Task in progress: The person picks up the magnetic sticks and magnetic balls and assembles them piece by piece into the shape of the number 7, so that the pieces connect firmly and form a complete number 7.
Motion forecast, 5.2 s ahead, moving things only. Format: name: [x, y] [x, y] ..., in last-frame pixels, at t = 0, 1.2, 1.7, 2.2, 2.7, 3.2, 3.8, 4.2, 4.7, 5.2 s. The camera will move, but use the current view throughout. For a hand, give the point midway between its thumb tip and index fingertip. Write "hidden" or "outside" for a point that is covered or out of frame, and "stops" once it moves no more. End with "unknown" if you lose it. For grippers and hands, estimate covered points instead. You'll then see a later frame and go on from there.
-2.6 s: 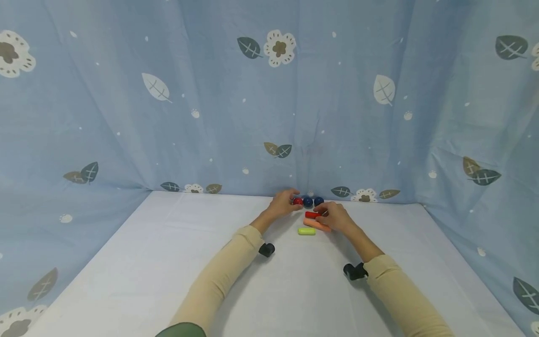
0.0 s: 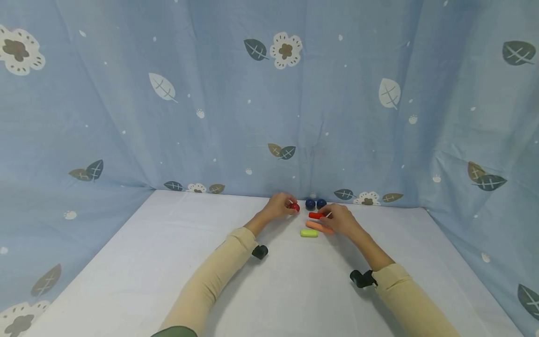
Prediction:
red magnetic ball: [295, 207] [289, 210] [287, 214] [285, 217] [283, 220] [278, 223] stops
red magnetic stick: [316, 215] [315, 220] [314, 224] [315, 225] [314, 227] [312, 229] [309, 232] [304, 234] [300, 234] [300, 230]
left hand: [296, 209] [289, 212] [287, 216] [285, 220] [282, 223] [278, 226] stops
right hand: [319, 219] [318, 224] [317, 227] [318, 230] [318, 231] [316, 232] [313, 234] [307, 238] [302, 238] [303, 235]

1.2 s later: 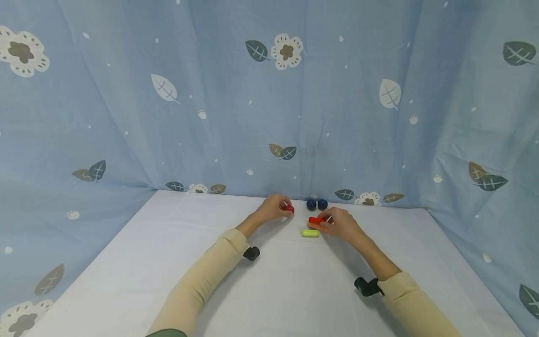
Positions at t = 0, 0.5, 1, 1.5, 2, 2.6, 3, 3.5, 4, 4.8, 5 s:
red magnetic ball: [290, 210] [288, 214] [286, 217] [284, 220] stops
red magnetic stick: [316, 220] [315, 224] [316, 225] [315, 227] [313, 229] [310, 232] [305, 234] [301, 234] [301, 230] [302, 225] [302, 225]
left hand: [290, 212] [288, 216] [286, 220] [283, 223] stops
right hand: [319, 224] [318, 228] [319, 230] [319, 231] [317, 232] [314, 234] [308, 238] [303, 238] [304, 235] [304, 229] [305, 229]

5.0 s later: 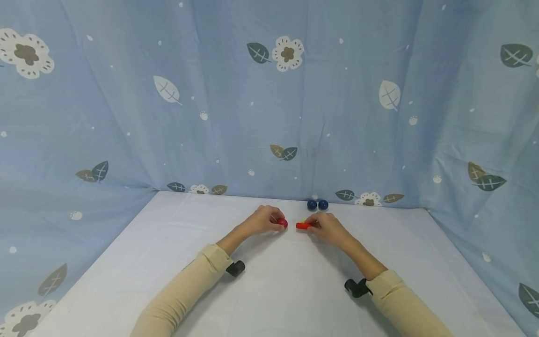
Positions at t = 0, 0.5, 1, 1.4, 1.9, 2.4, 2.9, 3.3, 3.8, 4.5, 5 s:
right hand: [305, 229] [305, 227] [304, 226] [302, 227] [302, 227] [302, 227] [301, 227] [301, 227] [304, 225] [312, 216] [317, 213]

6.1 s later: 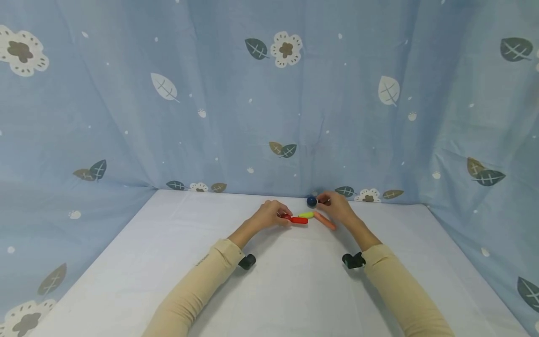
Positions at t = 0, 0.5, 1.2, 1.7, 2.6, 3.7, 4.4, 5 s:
blue magnetic ball: [323, 200] [323, 201] [323, 202] [325, 204] [326, 204] [325, 209] [322, 213] [320, 215]
right hand: [316, 204] [321, 201] [322, 204] [323, 205] [324, 205] [323, 210] [319, 215] [317, 218]

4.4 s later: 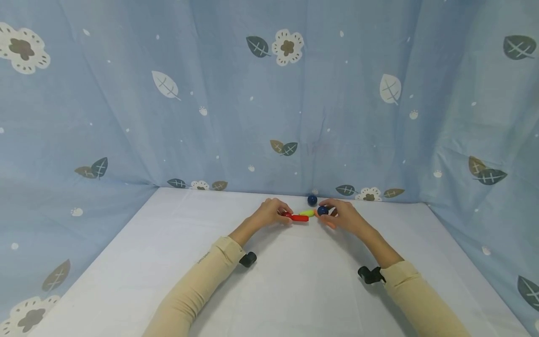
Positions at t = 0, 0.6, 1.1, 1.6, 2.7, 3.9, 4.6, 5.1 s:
blue magnetic ball: [323, 212] [321, 214] [319, 217] [318, 219] [315, 221] stops
right hand: [320, 213] [318, 216] [316, 219] [315, 221] [313, 223] [310, 223] [314, 221] [317, 216]

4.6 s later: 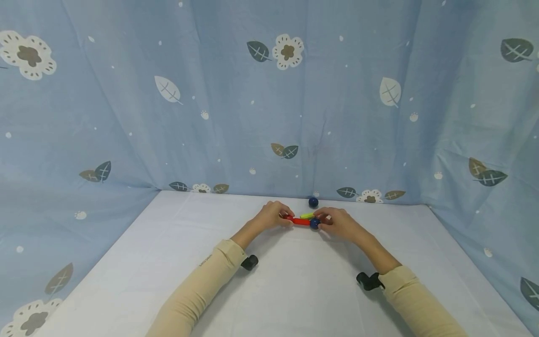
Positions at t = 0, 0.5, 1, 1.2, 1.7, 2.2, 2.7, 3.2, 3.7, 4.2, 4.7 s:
long orange magnetic stick: hidden [324, 218] [325, 220] [325, 220] [326, 221] [326, 219] [326, 218] [328, 220] [331, 227] [332, 231] [332, 234]

